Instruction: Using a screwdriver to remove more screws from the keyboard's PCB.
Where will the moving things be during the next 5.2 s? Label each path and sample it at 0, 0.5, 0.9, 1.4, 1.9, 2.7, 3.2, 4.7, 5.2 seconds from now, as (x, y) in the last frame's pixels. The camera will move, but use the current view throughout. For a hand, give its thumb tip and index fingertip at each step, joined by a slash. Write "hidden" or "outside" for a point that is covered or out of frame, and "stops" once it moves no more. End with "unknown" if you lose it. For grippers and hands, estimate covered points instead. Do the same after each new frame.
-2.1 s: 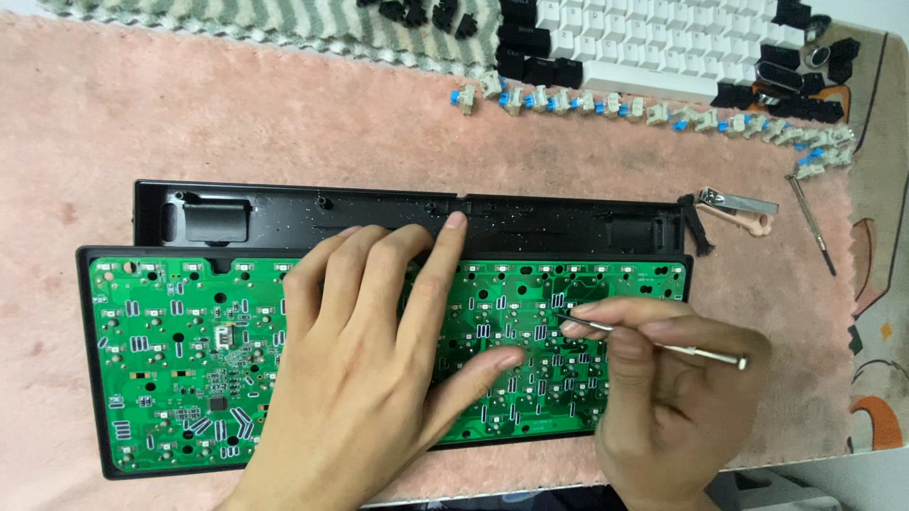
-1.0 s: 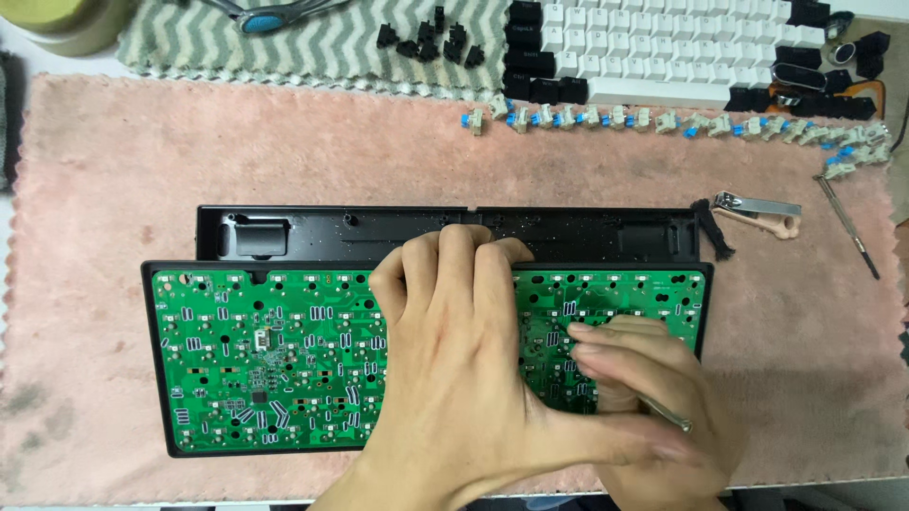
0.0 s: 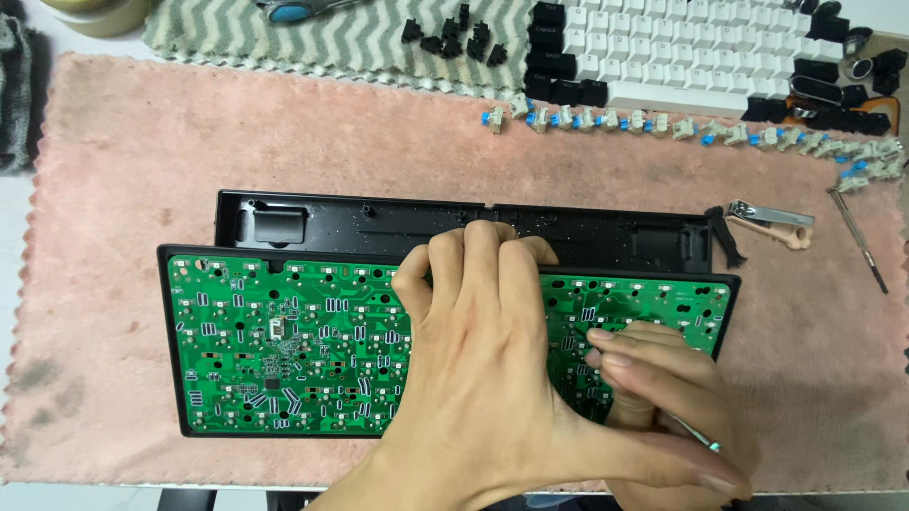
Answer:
green keyboard PCB in black frame: (443, 349) (442, 349) (433, 351) (438, 346) (446, 348) (465, 361) (212, 283) (459, 326) (457, 315)
silver precision screwdriver: (656, 403) (651, 396) (653, 395) (657, 392) (681, 394) outside (670, 312) (894, 335) (780, 346)
left hand: (676, 459)/(544, 284) (654, 425)/(544, 283) (678, 449)/(541, 288) (679, 446)/(540, 278) (697, 475)/(551, 272) (532, 490)/(543, 308) (341, 389)/(291, 181) (496, 434)/(543, 269) (515, 424)/(546, 260)
right hand: (627, 374)/(611, 366) (625, 364)/(608, 360) (644, 399)/(611, 359) (633, 369)/(613, 363) (647, 363)/(645, 360) outside (592, 338)/(602, 284) outside/(888, 321) (710, 336)/(713, 313)

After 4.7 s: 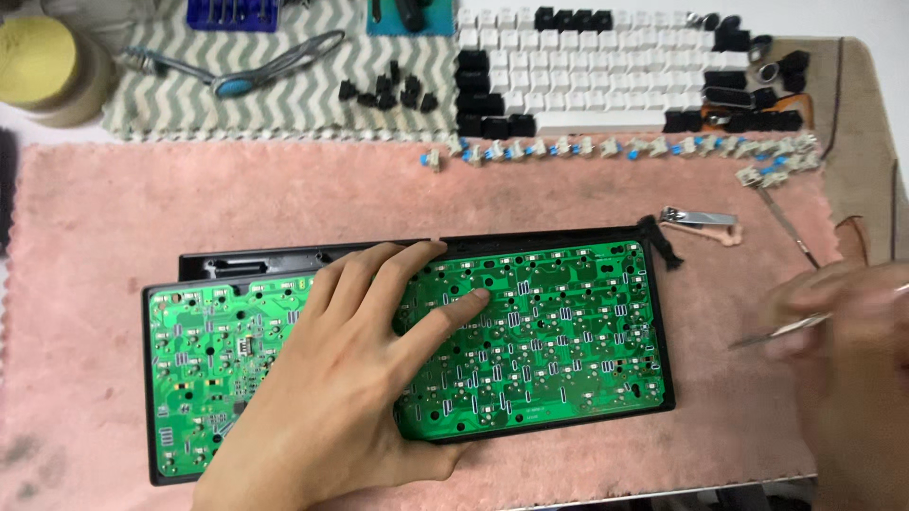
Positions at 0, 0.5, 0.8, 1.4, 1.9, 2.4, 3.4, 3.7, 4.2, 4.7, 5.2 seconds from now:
green keyboard PCB in black frame: (412, 358) (410, 347) (408, 343) (411, 343) (414, 343) (420, 318) (414, 368) (393, 368) (379, 367) (379, 376) (380, 375)
silver precision screwdriver: (810, 321) (707, 343) (700, 346) (699, 309) (700, 223) (857, 230) (750, 233) (597, 291) (563, 300) (542, 310) (543, 305)
pink and silver nail clipper: (699, 221) (699, 221) (699, 221) (699, 221) (699, 221) (699, 221) (651, 255) (560, 295) (541, 300) stops
left hand: (460, 457)/(480, 297) (476, 445)/(482, 288) (486, 424)/(481, 290) (498, 441)/(477, 324) (545, 424)/(522, 297) (510, 295)/(531, 286) (467, 472)/(490, 323) (467, 465)/(477, 325) (463, 449)/(468, 325) (464, 476)/(471, 326) (464, 485)/(473, 329)
right hand: (871, 274)/(806, 308) (650, 340)/(647, 318) (649, 340)/(656, 323) (663, 328)/(660, 287) (684, 211)/(671, 214) (907, 185)/(855, 188) (678, 285)/(712, 231) (590, 335)/(541, 268) (574, 340)/(512, 263) (542, 336)/(512, 259) (556, 340)/(524, 264)

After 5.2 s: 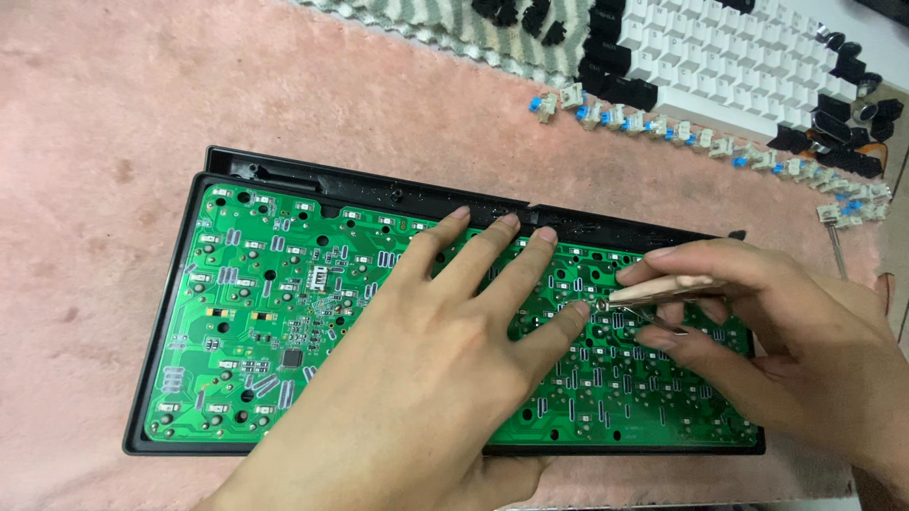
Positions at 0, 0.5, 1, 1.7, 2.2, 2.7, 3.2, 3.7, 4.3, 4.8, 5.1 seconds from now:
green keyboard PCB in black frame: (454, 336) (451, 336) (447, 339) (459, 334) (462, 332) (478, 336) (472, 335) (474, 335) (488, 338) stops
silver precision screwdriver: (653, 298) (649, 303) (647, 314) (691, 306) (691, 297) (688, 294) (687, 289) (689, 301) (708, 289) (703, 287) (703, 295)
pink and silver nail clipper: (659, 294) (656, 299) (654, 306) (681, 301) (672, 296) (682, 291) stops
left hand: (539, 472)/(582, 310) (539, 470)/(579, 312) (542, 470)/(577, 311) (549, 473)/(588, 312) (559, 467)/(588, 306) (584, 480)/(601, 308) (588, 484)/(605, 307) (590, 490)/(603, 309) (590, 482)/(612, 305) (585, 489)/(607, 309) (586, 488)/(606, 311)
right hand: (654, 337)/(648, 249) (667, 332)/(648, 253) (666, 320)/(630, 272) (685, 318)/(668, 265) (679, 311)/(660, 243) (674, 319)/(663, 230) (670, 320)/(662, 231) (662, 290)/(650, 248) (673, 307)/(653, 247) (682, 297)/(655, 243) (678, 299)/(656, 248)

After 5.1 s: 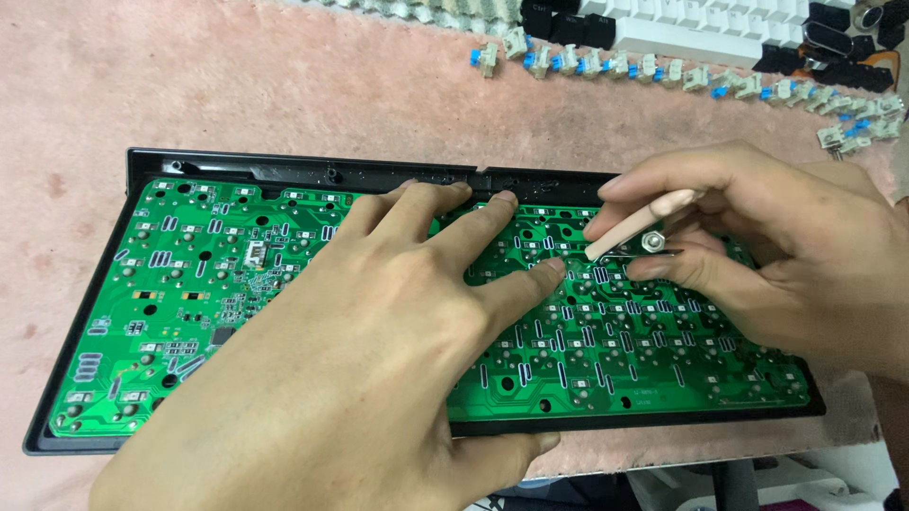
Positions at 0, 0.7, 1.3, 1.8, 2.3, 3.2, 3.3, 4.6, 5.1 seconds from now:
green keyboard PCB in black frame: (432, 309) (444, 305) (463, 316) (483, 319) (473, 319) (450, 296) (452, 296) (474, 263) (470, 268)
silver precision screwdriver: (668, 238) (721, 276) (783, 157) (790, 153) (805, 151) (830, 312) (831, 317) (629, 319) (627, 321)
pink and silver nail clipper: (639, 231) (647, 233) (723, 174) (722, 162) (755, 148) stops
left hand: (545, 452)/(559, 266) (545, 441)/(571, 260) (519, 440)/(564, 275) (586, 449)/(575, 276) (568, 438)/(571, 280) (495, 403)/(552, 266) (508, 399)/(554, 266) (602, 339)/(580, 256) (601, 344)/(580, 257)
right hand: (645, 246)/(612, 192) (629, 231)/(623, 231) (703, 215)/(744, 155) (710, 204)/(743, 155) (731, 200)/(765, 127) unknown

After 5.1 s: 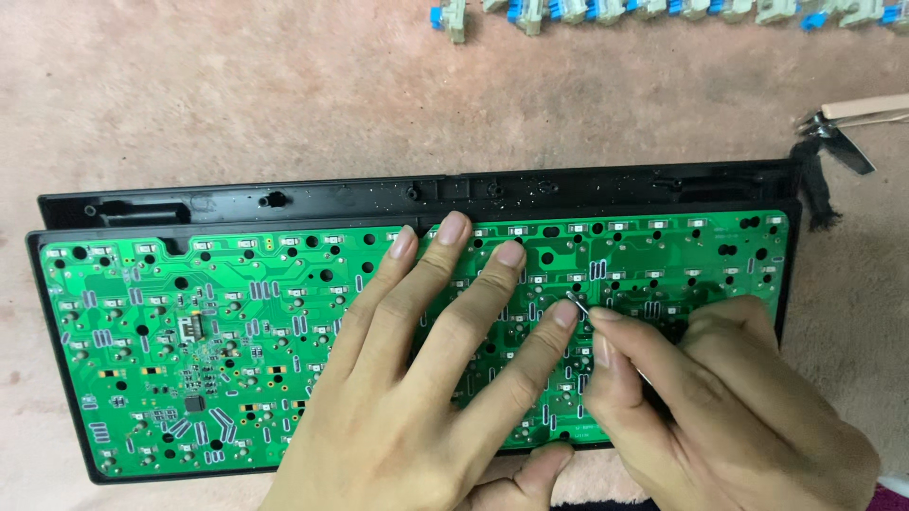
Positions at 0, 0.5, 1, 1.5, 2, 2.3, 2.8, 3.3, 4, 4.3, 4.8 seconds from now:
green keyboard PCB in black frame: (419, 338) (417, 345) (413, 349) stops
left hand: (580, 467)/(574, 309) (570, 477)/(574, 312) (583, 477)/(574, 316) (581, 488)/(573, 315) (575, 484)/(573, 315) (578, 495)/(573, 314) (577, 503)/(573, 317) (588, 485)/(573, 318) stops

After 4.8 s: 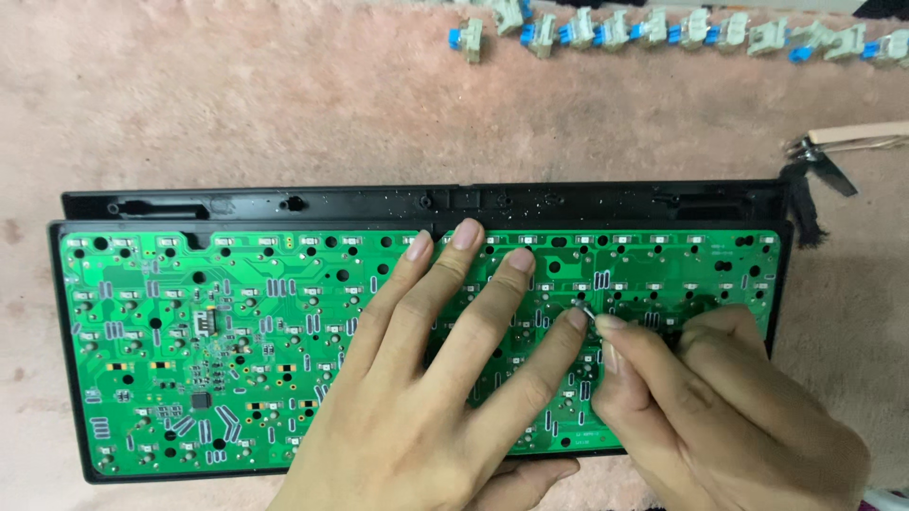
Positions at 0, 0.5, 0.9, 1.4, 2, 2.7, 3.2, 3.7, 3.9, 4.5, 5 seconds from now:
left hand: (596, 474)/(582, 319) (604, 471)/(581, 320) (604, 479)/(583, 319) (609, 481)/(586, 321) (605, 481)/(585, 321) (606, 479)/(584, 320) (602, 483)/(586, 320) (605, 482)/(584, 320) (601, 492)/(588, 320) (601, 492)/(585, 325) (601, 485)/(583, 324)

